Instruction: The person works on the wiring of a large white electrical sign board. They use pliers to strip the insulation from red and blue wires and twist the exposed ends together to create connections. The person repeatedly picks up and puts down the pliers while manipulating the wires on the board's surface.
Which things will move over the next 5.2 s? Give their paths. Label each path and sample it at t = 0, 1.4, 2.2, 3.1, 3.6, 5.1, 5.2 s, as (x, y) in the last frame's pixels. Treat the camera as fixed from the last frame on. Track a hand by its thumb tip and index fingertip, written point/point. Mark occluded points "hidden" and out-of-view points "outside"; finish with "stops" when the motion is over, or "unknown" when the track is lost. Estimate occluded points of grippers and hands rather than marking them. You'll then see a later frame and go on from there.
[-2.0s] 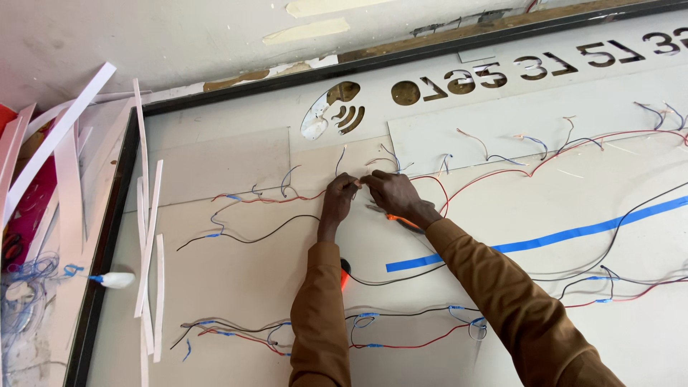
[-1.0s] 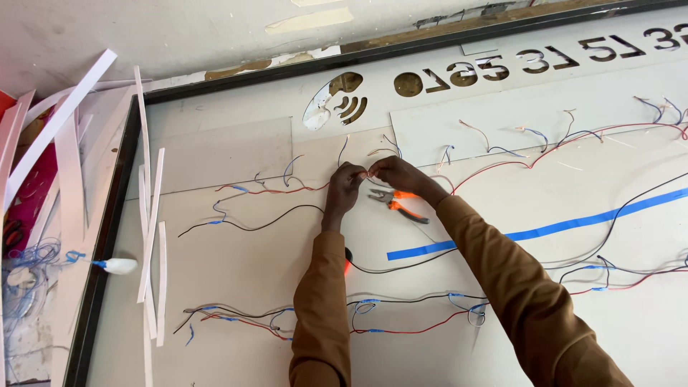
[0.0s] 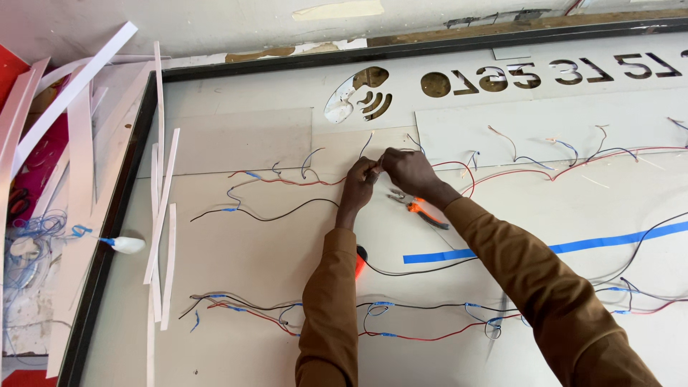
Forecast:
right hand: (382, 164)/(387, 169) (387, 172)/(384, 170) (388, 162)/(386, 164) (384, 160)/(385, 162) (381, 172)/(388, 154) (382, 166)/(388, 170) (384, 162)/(389, 169)

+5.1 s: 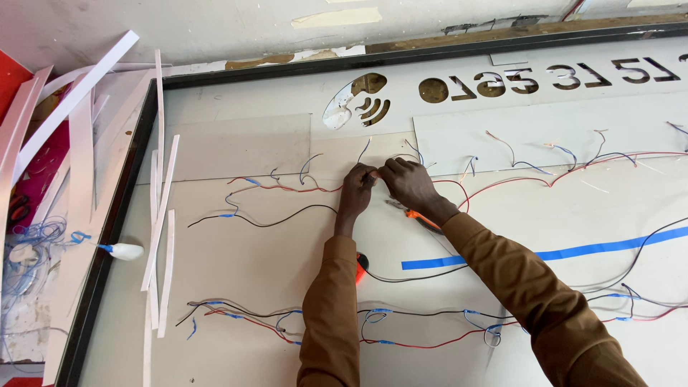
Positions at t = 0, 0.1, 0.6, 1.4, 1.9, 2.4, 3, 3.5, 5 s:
right hand: (381, 172)/(387, 176) (383, 168)/(388, 175) (388, 176)/(385, 156) (390, 176)/(385, 175) (390, 185)/(389, 175) (381, 166)/(387, 170) (385, 170)/(384, 171) (384, 172)/(380, 178) (385, 177)/(385, 183)

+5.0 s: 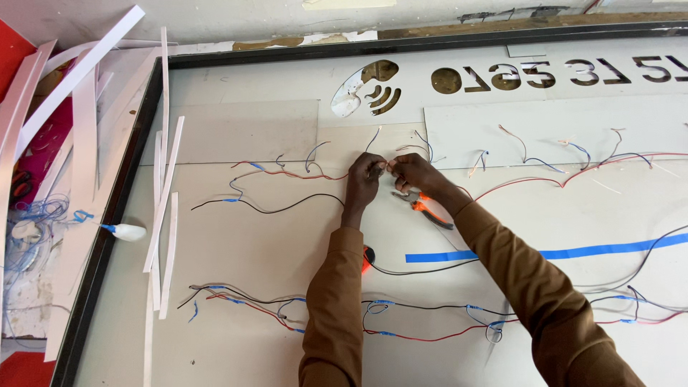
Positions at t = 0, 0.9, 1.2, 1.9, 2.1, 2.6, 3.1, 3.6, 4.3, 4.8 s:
orange-handled pliers: (419, 202) (419, 202) (419, 202) (419, 202) (419, 202) (416, 205) (427, 206) (429, 205) (481, 225) (435, 182)
long red wire: (388, 164) (389, 164) (392, 161) (406, 173) (405, 170) (400, 174) (396, 181) (416, 186) (417, 161) (422, 151)
left hand: (381, 161)/(384, 163) (382, 162)/(390, 163) (386, 163)/(396, 159) (396, 175)/(403, 173) (394, 174)/(400, 172) (393, 173)/(397, 161) (394, 184)/(401, 185) (416, 184)/(422, 176) (405, 154)/(408, 156) (408, 146)/(419, 141)
right hand: (393, 168)/(393, 174) (394, 171)/(390, 174) (394, 166)/(394, 172) (436, 179)/(432, 180) (464, 166)/(460, 166) (408, 213)/(413, 185) (425, 225)/(426, 212) (424, 225)/(436, 212) (474, 230)/(465, 230) (427, 190)/(425, 183)

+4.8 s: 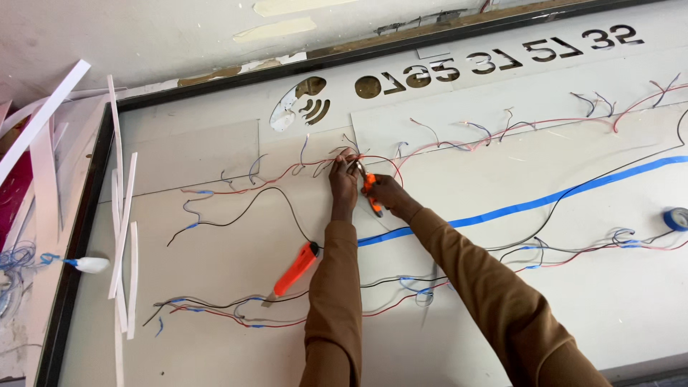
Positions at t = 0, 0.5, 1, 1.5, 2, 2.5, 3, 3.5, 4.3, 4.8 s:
orange-handled pliers: (370, 184) (361, 174) (360, 170) (357, 163) (354, 171) (359, 172) (361, 171) (360, 177) (368, 205) (368, 205)
long red wire: (353, 157) (347, 159) (349, 159) (337, 162) (344, 162) (350, 166) (351, 166) (339, 154) (320, 161) (324, 165)
left hand: (339, 155)/(349, 148) (344, 158)/(347, 148) (344, 158)/(347, 152) (336, 172)/(338, 171) (334, 159)/(339, 152) (339, 164)/(340, 161) (331, 167)/(333, 165) (334, 160)/(339, 156) (320, 162)/(322, 158) (335, 170)/(324, 154)
right hand: (364, 192)/(362, 186) (357, 180)/(356, 177) (356, 181)/(354, 176) (353, 181)/(353, 172) (355, 182)/(355, 169) (357, 183)/(358, 168) (357, 185)/(360, 169) (369, 192)/(359, 174) (347, 155)/(337, 140) (347, 157)/(343, 145)

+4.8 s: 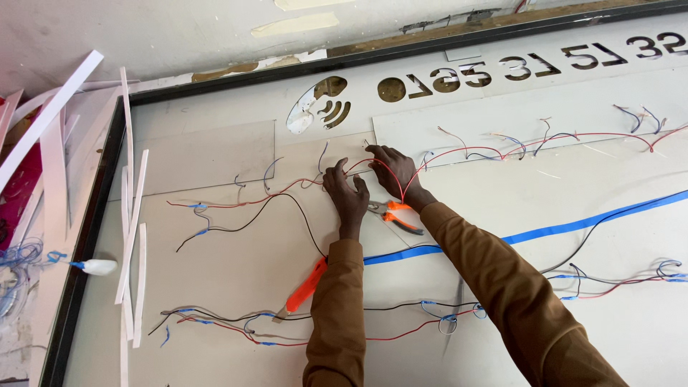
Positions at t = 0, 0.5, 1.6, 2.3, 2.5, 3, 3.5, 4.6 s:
long red wire: (346, 171) (348, 172) (372, 176) (369, 173) (371, 178) stops
left hand: (357, 177)/(347, 160) (358, 184)/(352, 163) (370, 187)/(376, 175) (368, 174)/(367, 175) (369, 178)/(371, 178) (371, 180)/(371, 179) (376, 182)/(370, 180) (367, 180)/(375, 178)
right hand: (370, 163)/(367, 150) (365, 165)/(366, 159) (399, 242)/(387, 248) (382, 181)/(382, 184) (380, 184)/(380, 189) (381, 171)/(375, 174) (376, 173)/(374, 173) (389, 184)/(385, 186)

